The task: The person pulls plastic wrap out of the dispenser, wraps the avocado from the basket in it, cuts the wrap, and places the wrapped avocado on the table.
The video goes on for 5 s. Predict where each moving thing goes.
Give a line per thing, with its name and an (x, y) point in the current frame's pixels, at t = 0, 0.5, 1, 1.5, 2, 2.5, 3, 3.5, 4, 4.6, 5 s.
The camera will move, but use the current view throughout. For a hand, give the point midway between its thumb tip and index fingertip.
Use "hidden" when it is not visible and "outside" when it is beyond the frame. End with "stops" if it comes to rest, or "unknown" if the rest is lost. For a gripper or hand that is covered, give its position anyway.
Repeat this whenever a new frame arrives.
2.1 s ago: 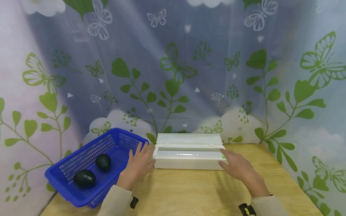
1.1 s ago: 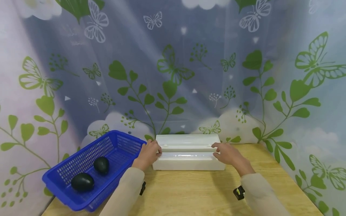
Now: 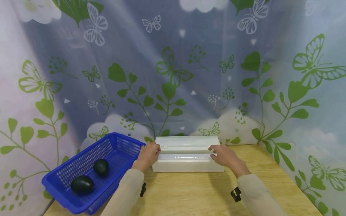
clear plastic wrap: (187, 157) (186, 157) (186, 156) (186, 155) (187, 154) (187, 152) (187, 152) stops
left hand: (160, 150) (160, 150) (161, 150) (162, 150) (162, 148) (162, 145) (161, 141) stops
right hand: (208, 151) (206, 152) (209, 152) (209, 150) (211, 149) (211, 145) (211, 142) (212, 138) stops

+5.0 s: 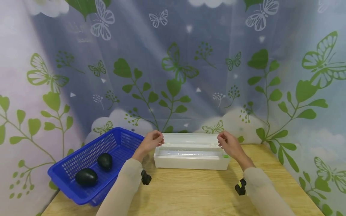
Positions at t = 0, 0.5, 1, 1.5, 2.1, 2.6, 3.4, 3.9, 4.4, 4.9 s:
clear plastic wrap: (191, 147) (191, 147) (191, 147) (191, 148) (190, 147) (190, 147) (190, 145) (191, 142) (191, 140) (191, 137)
left hand: (164, 136) (164, 136) (164, 136) (164, 136) (164, 136) (163, 135) (162, 131) (162, 127) (161, 123) (161, 119)
right hand: (216, 137) (215, 135) (215, 136) (215, 136) (215, 135) (215, 134) (216, 130) (217, 125) (218, 122) (219, 118)

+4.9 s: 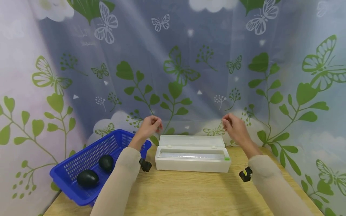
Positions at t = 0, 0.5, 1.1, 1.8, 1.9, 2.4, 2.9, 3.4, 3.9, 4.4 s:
clear plastic wrap: (192, 139) (192, 137) (192, 134) (192, 131) (192, 130) (192, 128) (193, 126) (193, 126) (194, 130) (194, 139)
left hand: (162, 121) (161, 116) (161, 110) (159, 103) (158, 102) (157, 97) (155, 93) (154, 94) (154, 102) (156, 114)
right hand: (220, 119) (221, 115) (222, 109) (223, 101) (224, 100) (225, 96) (228, 93) (231, 95) (233, 106) (232, 120)

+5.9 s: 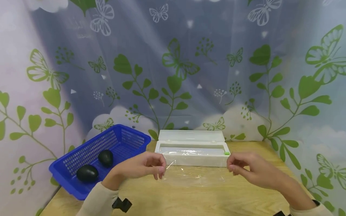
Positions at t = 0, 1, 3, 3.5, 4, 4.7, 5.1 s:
clear plastic wrap: (194, 169) (191, 187) (193, 190) (189, 189) stops
left hand: (164, 168) (154, 215) outside (161, 207) (161, 179) (145, 156) (131, 149)
right hand: (227, 167) outside unknown

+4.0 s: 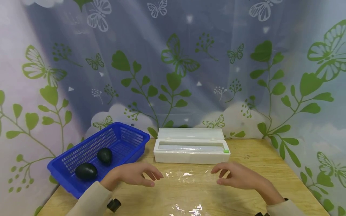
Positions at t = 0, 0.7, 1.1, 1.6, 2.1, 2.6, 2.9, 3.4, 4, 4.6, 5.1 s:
dark green avocado: (104, 157) (104, 157) (104, 157) (104, 157) (104, 157) (104, 157) (107, 155) (107, 157) (111, 143) (128, 134) (146, 137)
left hand: (160, 178) (144, 154) (130, 147) (116, 147) (106, 150) (107, 148) (111, 148) (112, 151) (116, 138) (131, 131) (148, 134)
right hand: (212, 174) (219, 153) (224, 145) (225, 142) (223, 143) stops

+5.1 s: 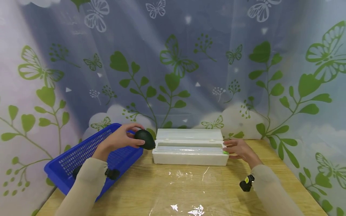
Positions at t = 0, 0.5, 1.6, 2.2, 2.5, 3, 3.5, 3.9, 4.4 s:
dark green avocado: (144, 139) (155, 147) (174, 175) (182, 186) (185, 190) (188, 193) stops
left hand: (146, 135) (155, 142) (173, 168) (181, 179) (184, 183) (186, 185) (189, 187) stops

